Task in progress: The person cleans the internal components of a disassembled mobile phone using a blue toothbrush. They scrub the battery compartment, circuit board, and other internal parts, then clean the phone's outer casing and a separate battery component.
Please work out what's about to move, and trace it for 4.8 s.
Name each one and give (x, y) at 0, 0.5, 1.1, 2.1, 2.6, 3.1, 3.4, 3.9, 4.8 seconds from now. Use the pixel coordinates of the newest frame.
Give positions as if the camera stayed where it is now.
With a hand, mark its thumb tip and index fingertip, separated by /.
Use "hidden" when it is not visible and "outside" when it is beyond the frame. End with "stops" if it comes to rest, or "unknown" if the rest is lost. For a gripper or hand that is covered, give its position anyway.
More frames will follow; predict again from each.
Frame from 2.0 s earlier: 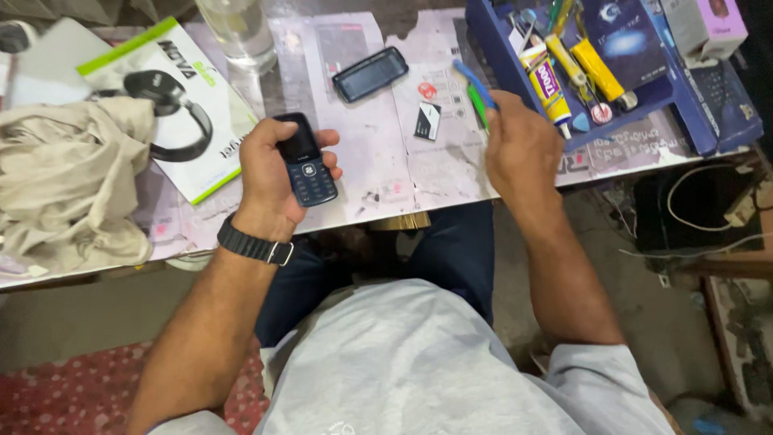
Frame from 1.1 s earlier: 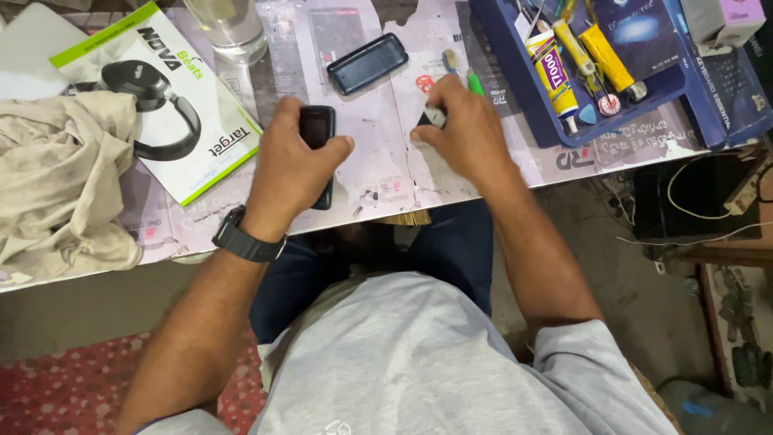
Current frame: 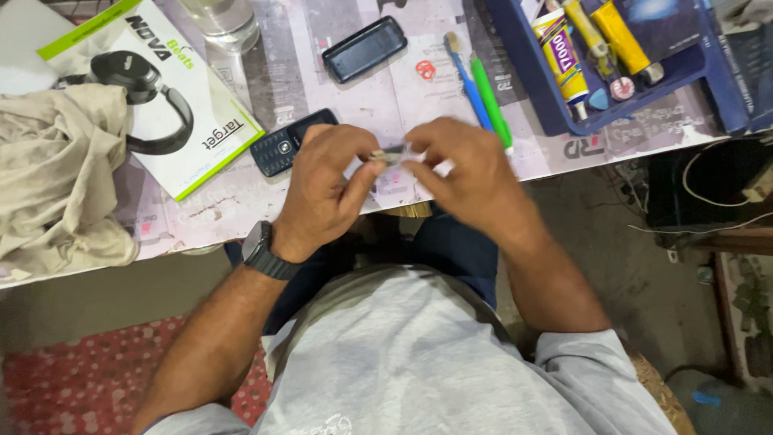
blue toothbrush: (470, 87) (464, 66) (443, 79) (442, 78) (372, 159) outside outside outside (301, 176)
phone battery: (388, 156) (372, 147) (379, 162) (375, 164) (293, 71) outside outside outside (271, 121)
left hand: (379, 166)/(373, 156) (379, 158)/(386, 147) (385, 172)/(396, 162) (381, 169)/(387, 158) (370, 160)/(376, 143) unknown
right hand: (411, 162)/(418, 143) (467, 84)/(479, 65) (443, 84)/(450, 68) (449, 88)/(451, 75) (405, 161)/(388, 151) (281, 7)/outside outside outside (349, 161)/(325, 143)

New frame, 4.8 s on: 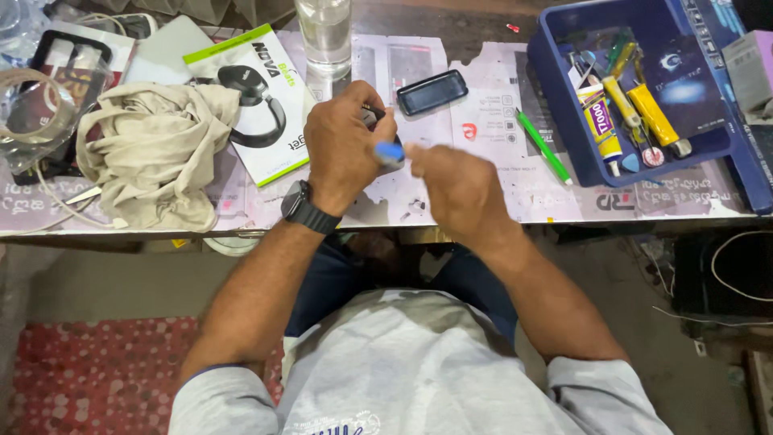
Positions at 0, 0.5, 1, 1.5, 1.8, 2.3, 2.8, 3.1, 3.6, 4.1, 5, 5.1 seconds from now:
blue toothbrush: (399, 153) (461, 156) (442, 146) (438, 162) (439, 160) (444, 163) (449, 164) (478, 151) (440, 167) (456, 153) (456, 153) (436, 169)
phone battery: (370, 116) (396, 127) (416, 151) hidden hidden hidden hidden (436, 162) (441, 156) (432, 160) (430, 160) (439, 156)
left hand: (394, 104)/(379, 106) (426, 132)/(413, 128) (431, 157)/(440, 148) (438, 161)/(446, 150) (440, 157)/(450, 149) (438, 161)/(449, 148) (436, 162)/(453, 148) (448, 164)/(450, 151) (440, 162)/(453, 151) stops
right hand: (422, 159)/(409, 138) (463, 151)/(455, 140) (459, 161)/(449, 141) (466, 168)/(455, 151) (471, 171)/(461, 152) (472, 170)/(461, 154) (467, 177)/(456, 160) (487, 161)/(482, 145) (472, 171)/(460, 156) stops

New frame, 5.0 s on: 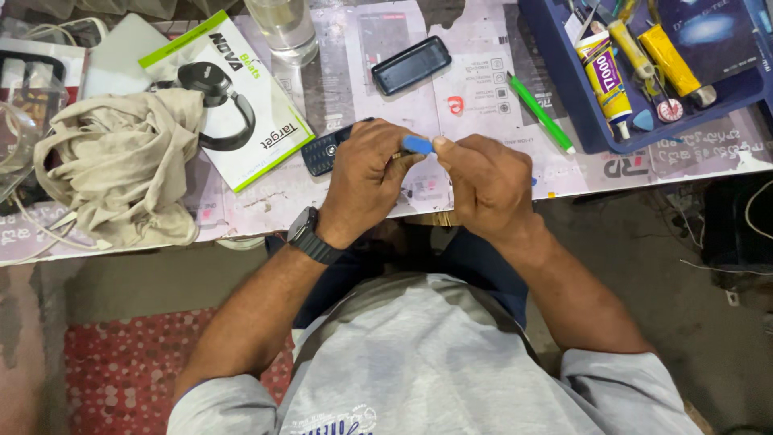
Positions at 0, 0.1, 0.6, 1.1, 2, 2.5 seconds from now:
blue toothbrush: (425, 146) (406, 165) (406, 157) (420, 147) (410, 159) (413, 148)

